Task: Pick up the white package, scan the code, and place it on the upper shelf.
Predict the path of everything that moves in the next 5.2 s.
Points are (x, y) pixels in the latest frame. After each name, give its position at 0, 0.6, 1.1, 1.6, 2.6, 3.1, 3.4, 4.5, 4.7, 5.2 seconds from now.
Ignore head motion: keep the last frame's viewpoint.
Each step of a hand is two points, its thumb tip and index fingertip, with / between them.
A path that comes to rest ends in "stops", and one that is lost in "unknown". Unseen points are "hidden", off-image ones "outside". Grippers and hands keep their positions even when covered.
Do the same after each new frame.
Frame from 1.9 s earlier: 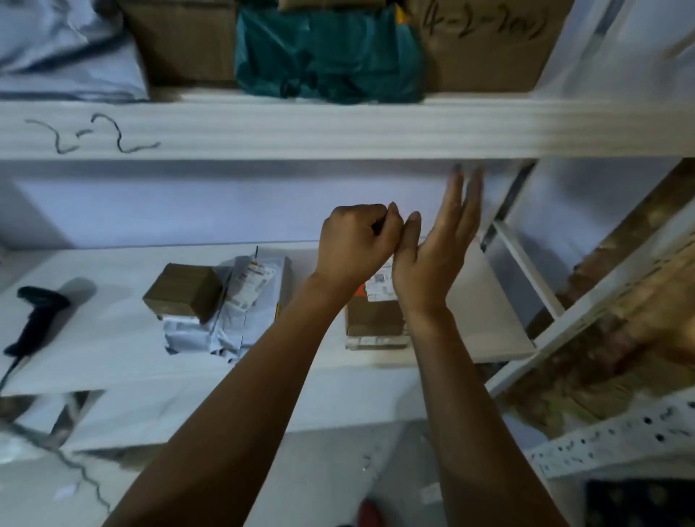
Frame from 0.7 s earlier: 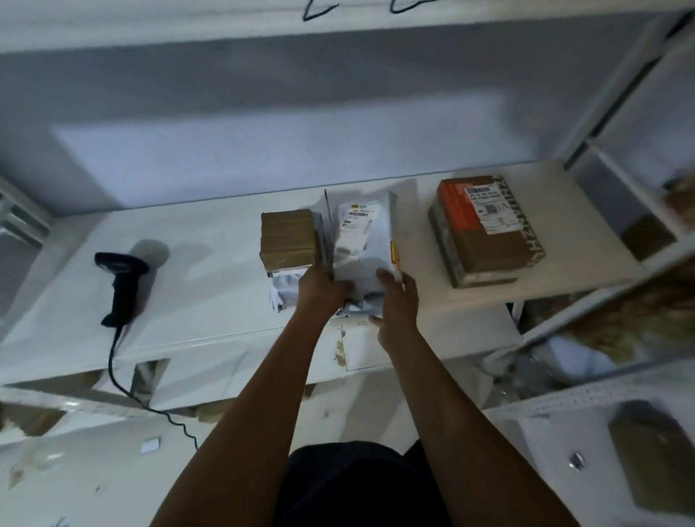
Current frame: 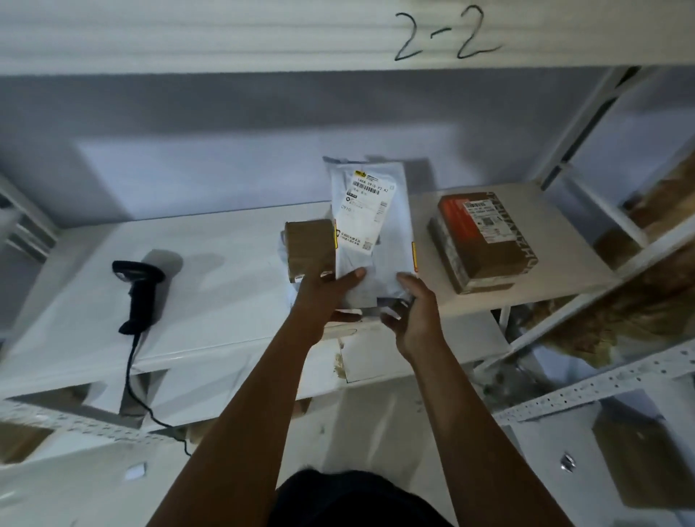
long white mailer bag: (372, 233) (170, 231) (161, 271) (167, 287) (181, 290) (183, 290) (182, 290) (172, 288) stops
black barcode scanner: (140, 292) (140, 292) (135, 285) (139, 287) (145, 238) (134, 236) (132, 238) (132, 238) (135, 240) (153, 247)
left hand: (366, 273)/(357, 264) (197, 293)/(190, 281) (144, 298)/(144, 294) (148, 318)/(135, 299) (115, 262)/(141, 250) (96, 259)/(141, 250) (82, 257)/(143, 253) (77, 258)/(140, 252) (83, 259)/(146, 253) (135, 271)/(153, 256)
right hand: (394, 277)/(392, 275) (214, 274)/(217, 270) (209, 302)/(221, 305) (211, 308)/(227, 315) (212, 303)/(237, 317) (215, 304)/(239, 316) (214, 303)/(241, 316) (209, 305)/(229, 314) stops

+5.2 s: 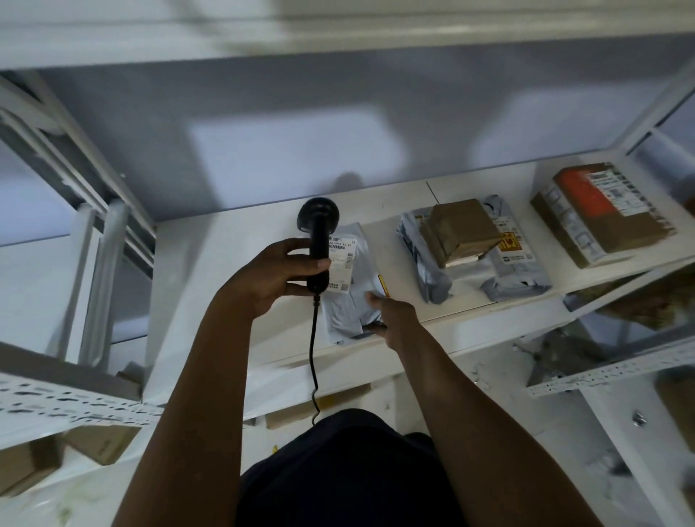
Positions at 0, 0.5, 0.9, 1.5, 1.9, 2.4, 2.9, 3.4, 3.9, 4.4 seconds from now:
long white mailer bag: (350, 283) (345, 282) (344, 282) (348, 276) (377, 246) (490, 252) (651, 256) outside hidden outside
black barcode scanner: (318, 239) (277, 281) (279, 279) (273, 276) (278, 287) stops
left hand: (331, 267)/(323, 249) (309, 314)/(271, 297) (305, 316)/(271, 294) (313, 274)/(296, 268) (385, 289)/(364, 287) (513, 320)/(470, 305) (658, 356)/(611, 335) outside unknown
right hand: (362, 295)/(373, 303) (363, 296)/(376, 304) (361, 296)/(373, 305) (363, 299)/(371, 303) (400, 287)/(404, 285) (517, 310)/(506, 295) (656, 342)/(628, 316) outside unknown

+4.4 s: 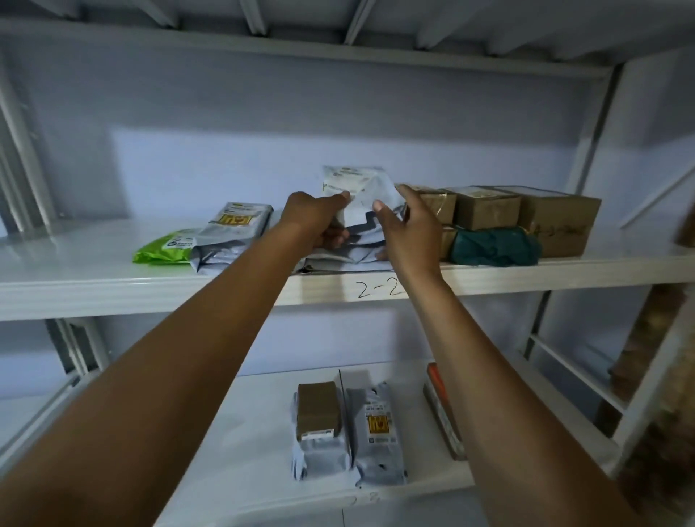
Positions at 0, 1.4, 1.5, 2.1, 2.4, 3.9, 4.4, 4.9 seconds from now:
padded white mailer bag: (321, 446) (321, 446) (321, 446) (321, 446) (320, 423) (229, 420) (215, 451) (219, 456)
small brown cardboard box: (318, 411) (318, 411) (318, 411) (312, 398) (265, 412) (271, 423) stops
left hand: (352, 196)/(340, 217) (347, 342)/(336, 367) (339, 360)/(330, 383) (301, 396)/(295, 399) (252, 407)/(249, 420) (188, 434)/(187, 446) (146, 490)/(146, 480) (155, 488)/(157, 478)
right hand: (374, 201)/(391, 187) (373, 342)/(378, 367) (372, 370)/(375, 390) (326, 404)/(326, 417) (304, 408)/(314, 401) (204, 454)/(231, 433) (189, 473)/(206, 467) (193, 472)/(211, 466)

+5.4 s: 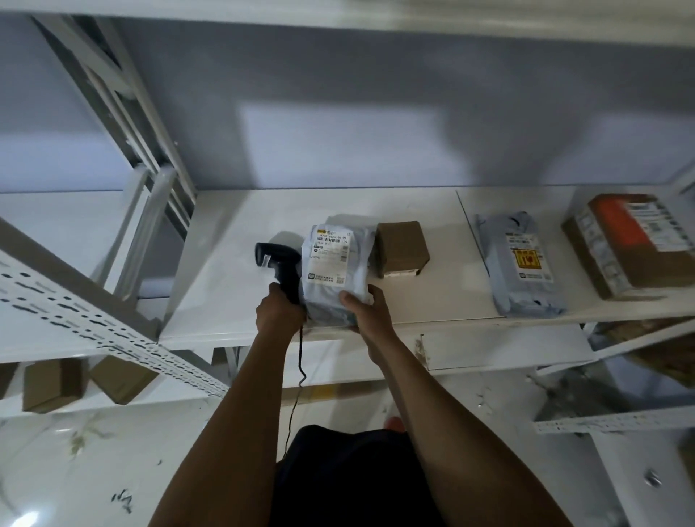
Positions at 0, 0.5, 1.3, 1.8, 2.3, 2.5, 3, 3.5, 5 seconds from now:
black barcode scanner: (285, 269) (270, 278) (269, 249) (284, 206) (294, 188) (291, 193) (295, 197) (294, 205) (297, 214)
left hand: (296, 310)/(281, 296) (283, 289)/(266, 288) (286, 252)/(284, 257) (298, 209)/(298, 216) (309, 190)/(308, 200) (309, 191)/(305, 202) (311, 194)/(306, 207) (311, 203)/(303, 214) (315, 211)/(310, 224)
right hand: (337, 292)/(351, 283) (337, 292)/(352, 282) (343, 286)/(347, 296) (340, 283)/(348, 291) stops

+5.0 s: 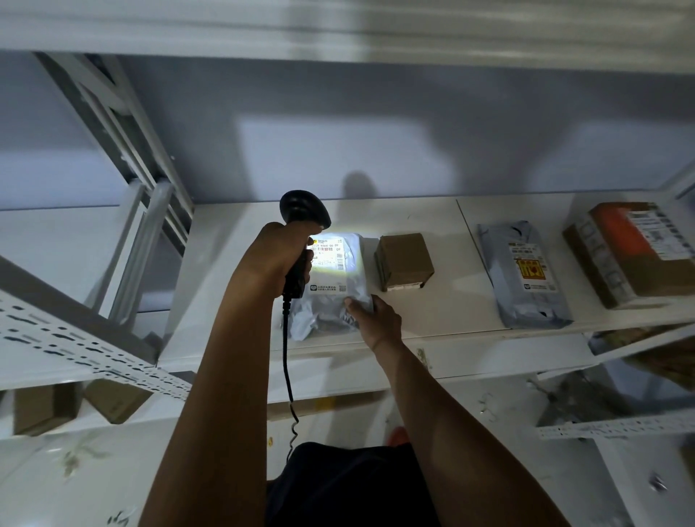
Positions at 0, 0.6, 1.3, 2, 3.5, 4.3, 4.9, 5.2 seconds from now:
padded white mailer bag: (331, 283) (331, 283) (331, 282) (330, 282) (344, 268) (620, 257) outside hidden
black barcode scanner: (302, 234) (301, 237) (308, 246) (297, 254) (267, 298) stops
left hand: (320, 230)/(315, 243) (320, 231)/(314, 245) (326, 242)/(319, 253) (314, 246)/(309, 261) (304, 280)/(308, 283) (568, 286)/(523, 280) outside/(692, 320) unknown
right hand: (346, 297)/(352, 304) (349, 298)/(354, 303) (345, 297)/(354, 306) (347, 297)/(354, 304) (352, 313)/(366, 292) (589, 329)/(616, 304) outside outside

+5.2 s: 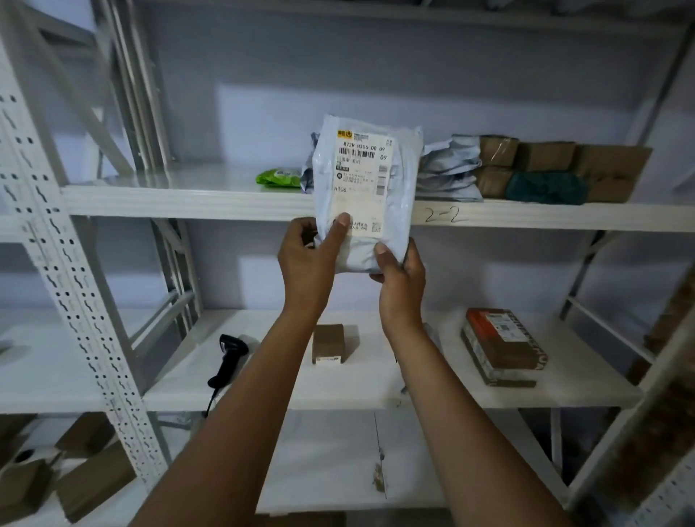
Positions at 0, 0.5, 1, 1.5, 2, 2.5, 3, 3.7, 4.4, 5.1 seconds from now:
padded white mailer bag: (365, 196) (368, 115) (373, 151) (384, 161) (386, 158) (399, 159) (400, 162) (375, 153) stops
left hand: (340, 218)/(327, 228) (359, 86)/(349, 125) (369, 114)/(356, 127) (404, 123)/(387, 133) (392, 125)/(369, 128) (395, 123)/(382, 122) (409, 123)/(393, 133) (436, 116)/(424, 132) (434, 218)/(421, 233) (412, 295)/(406, 306)
right hand: (379, 245)/(388, 230) (384, 106)/(387, 106) (380, 118)/(391, 132) (409, 118)/(422, 131) (424, 151)/(432, 144) (436, 118)/(430, 114) (431, 135)/(427, 142) (455, 122)/(441, 126) (461, 224)/(461, 235) (439, 293)/(439, 297)

